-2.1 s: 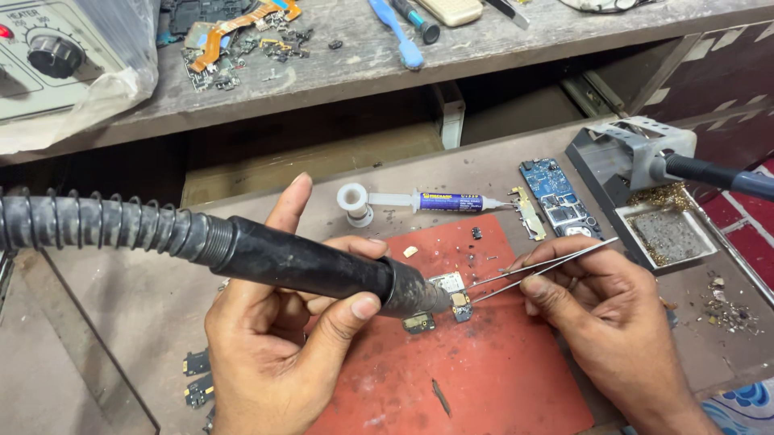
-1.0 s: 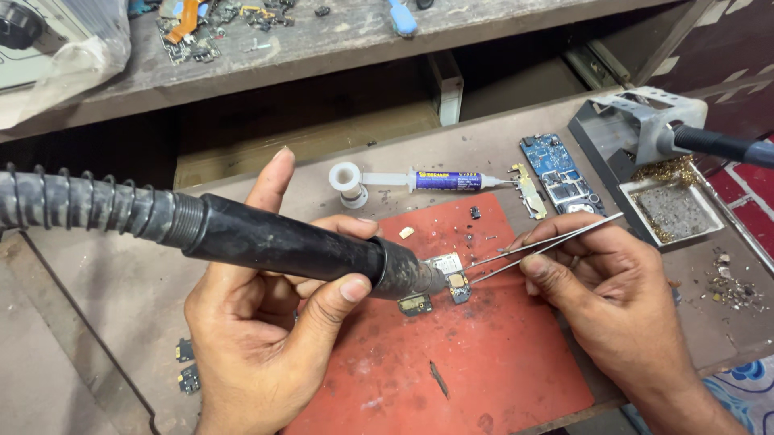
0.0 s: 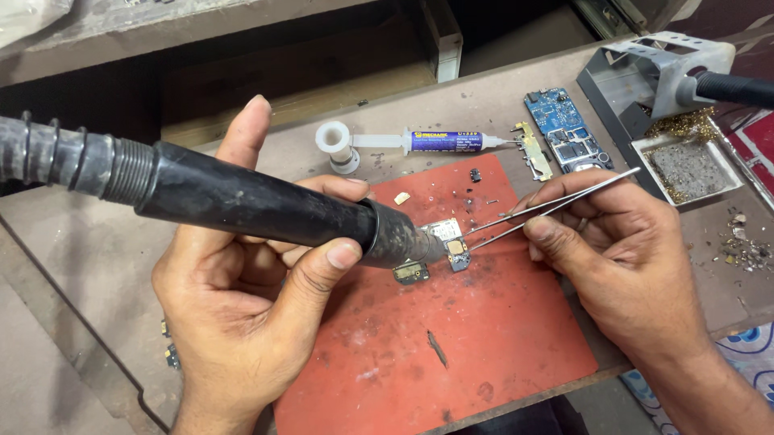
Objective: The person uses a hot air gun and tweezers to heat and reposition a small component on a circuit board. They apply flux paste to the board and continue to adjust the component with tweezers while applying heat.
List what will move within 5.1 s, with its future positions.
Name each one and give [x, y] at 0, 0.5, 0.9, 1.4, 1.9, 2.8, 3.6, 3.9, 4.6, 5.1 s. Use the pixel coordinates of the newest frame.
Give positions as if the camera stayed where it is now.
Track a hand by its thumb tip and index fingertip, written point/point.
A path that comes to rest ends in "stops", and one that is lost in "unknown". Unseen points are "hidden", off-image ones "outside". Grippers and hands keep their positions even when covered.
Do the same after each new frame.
black hot air gun: [262, 207] [265, 209] [267, 209] [270, 207] [272, 209] [275, 213] [269, 211] [269, 211] [275, 216] [276, 214]
left hand: [346, 242]/[254, 129] [355, 235]/[259, 122] [354, 238]/[256, 116] [353, 240]/[262, 125] [353, 241]/[259, 117] [352, 244]/[263, 122] [352, 239]/[260, 113] [353, 242]/[258, 119] [357, 247]/[272, 124] [353, 246]/[267, 129]

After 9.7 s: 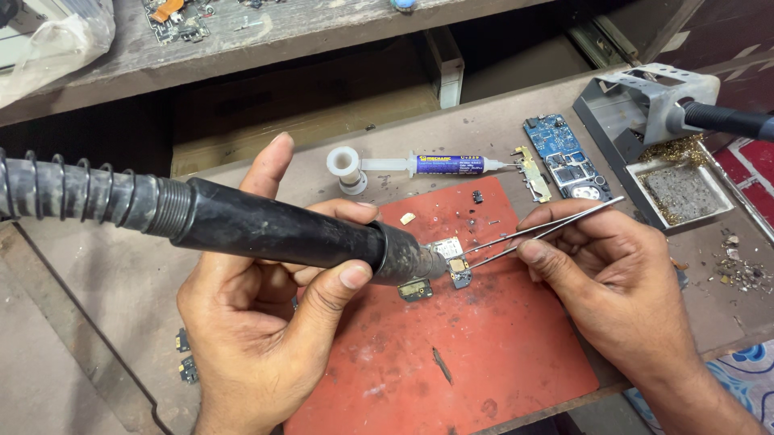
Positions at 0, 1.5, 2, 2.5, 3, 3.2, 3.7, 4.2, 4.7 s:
metal tweezers: [544, 230] [550, 228] [547, 229] [548, 229] [549, 230] [547, 229] [548, 230] [548, 229] [587, 212]
small square tan component: [457, 265] [457, 265] [457, 265] [457, 265] [457, 265] [457, 265] [457, 265] [458, 266] [482, 240]
right hand: [526, 247]/[526, 224] [536, 248]/[533, 220] [532, 249]/[534, 221] [532, 249]/[533, 224] [533, 248]/[533, 226] [533, 250]/[532, 225] [534, 249]/[533, 224] [534, 247]/[533, 222] [564, 228]/[571, 204]

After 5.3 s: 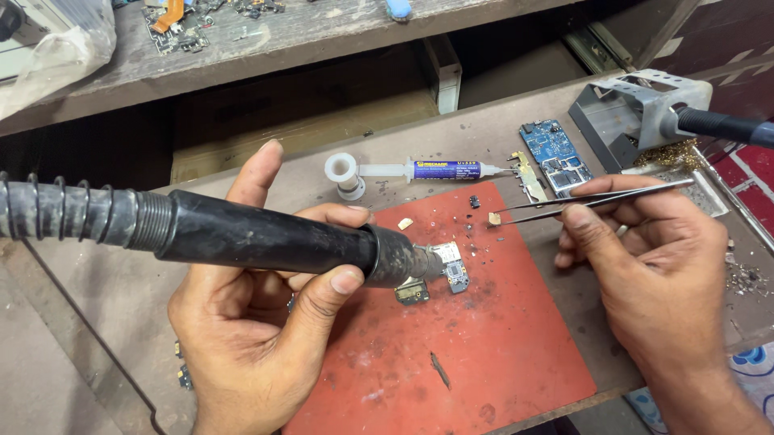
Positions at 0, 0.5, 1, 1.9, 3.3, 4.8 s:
metal tweezers: [593, 201] [581, 190] [574, 191] [568, 189] [573, 285] [573, 285]
small square tan component: [493, 219] [487, 210] [484, 212] [477, 220] stops
flux paste syringe with blue label: [426, 170] [426, 170] [426, 170] [426, 170] [418, 166] [566, 199]
right hand: [571, 211]/[573, 194] [560, 202]/[564, 178] [558, 207]/[566, 180] [544, 198]/[555, 178] [433, 183]/[419, 146] [559, 216]/[694, 129]

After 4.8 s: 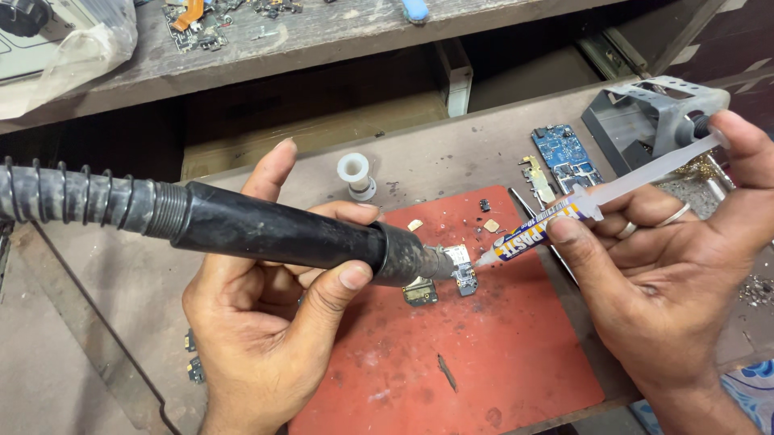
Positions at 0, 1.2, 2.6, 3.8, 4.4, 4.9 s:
metal tweezers: [543, 238] [543, 238] [543, 238] [548, 240] [619, 163] [553, 227]
flux paste syringe with blue label: [580, 207] [576, 213] [647, 176] [461, 167] stops
right hand: [572, 223]/[711, 141] [568, 237]/[710, 160] [611, 193]/[627, 158] [552, 247]/[584, 245] [606, 184]/[596, 146] [545, 242]/[545, 216]

